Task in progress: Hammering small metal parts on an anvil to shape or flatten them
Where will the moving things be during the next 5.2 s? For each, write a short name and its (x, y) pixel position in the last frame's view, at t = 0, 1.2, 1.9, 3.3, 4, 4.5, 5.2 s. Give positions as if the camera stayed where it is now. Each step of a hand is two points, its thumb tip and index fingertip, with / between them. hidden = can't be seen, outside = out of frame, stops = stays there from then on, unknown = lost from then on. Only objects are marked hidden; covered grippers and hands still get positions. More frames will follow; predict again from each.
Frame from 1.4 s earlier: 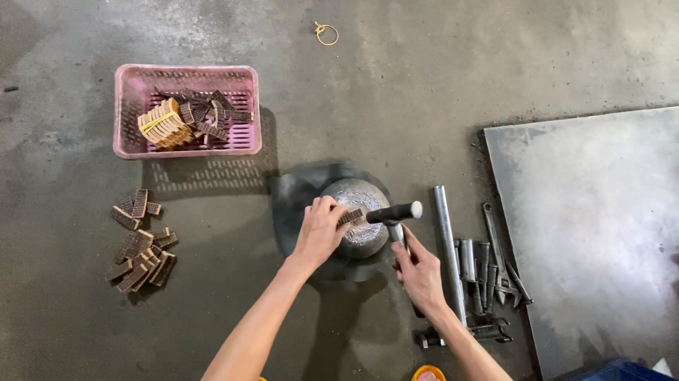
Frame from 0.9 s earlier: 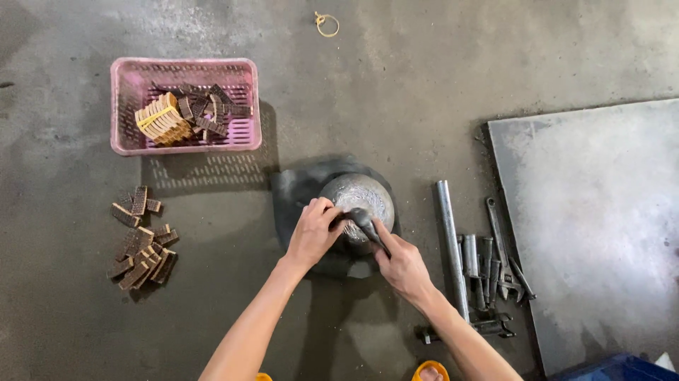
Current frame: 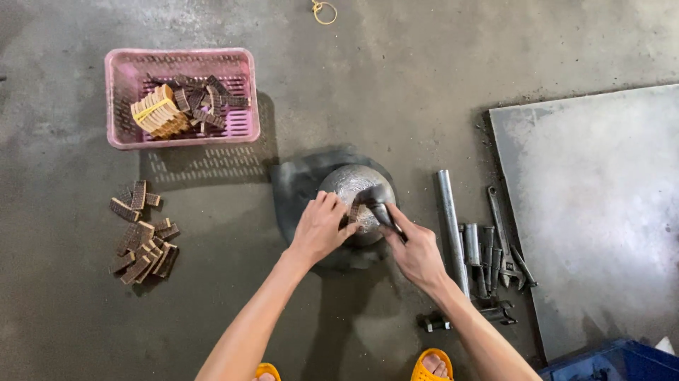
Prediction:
small dark ribbed metal strip: (349, 215) (347, 212) hidden (207, 99) stops
small dark ribbed metal strip: (124, 210) (124, 210) (124, 210) (352, 202) (351, 204) (351, 206) (351, 211)
left hand: (351, 220)/(343, 216) (343, 218)/(338, 213) (70, 172)/(70, 171) (348, 214)/(347, 199) (347, 213)/(343, 203) (345, 214)/(339, 209) (351, 219)/(350, 211)
right hand: (385, 233)/(386, 203) (379, 239)/(381, 212) (381, 242)/(384, 214) (396, 232)/(400, 210) (382, 231)/(387, 207) (384, 232)/(385, 209) (391, 227)/(395, 199)

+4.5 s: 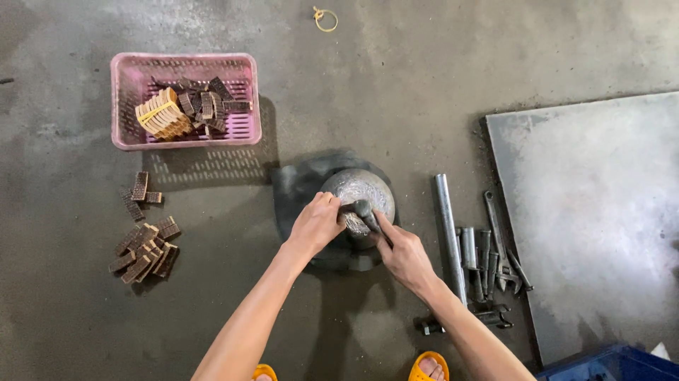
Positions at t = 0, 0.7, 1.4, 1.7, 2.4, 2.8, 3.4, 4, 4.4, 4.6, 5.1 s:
black-headed hammer: (369, 218) (386, 204) (366, 217) (380, 219) (373, 212) (372, 221) (371, 217) (391, 210) (377, 218) (380, 219) (383, 216)
small dark ribbed metal strip: (347, 208) (347, 214) (340, 214) (347, 212) (315, 179) (229, 109) stops
small dark ribbed metal strip: (140, 185) (140, 185) (140, 185) (140, 185) (140, 185) (140, 185) (129, 178) (319, 202) (352, 209) stops
left hand: (341, 216)/(334, 212) (347, 222)/(345, 214) (345, 218)/(343, 208) (344, 218)/(339, 212) (316, 190)/(311, 184) (92, 190)/(94, 190) (134, 195)/(124, 187) (310, 207)/(312, 204) (342, 219)/(342, 206) stops
right hand: (379, 235)/(380, 211) (386, 229)/(390, 202) (375, 236)/(378, 209) (379, 235)/(384, 210) (379, 237)/(380, 212) (375, 243)/(378, 216) (377, 241)/(380, 216) (394, 230)/(395, 214) (383, 239)/(387, 214) (379, 241)/(382, 218) (382, 235)/(385, 206)

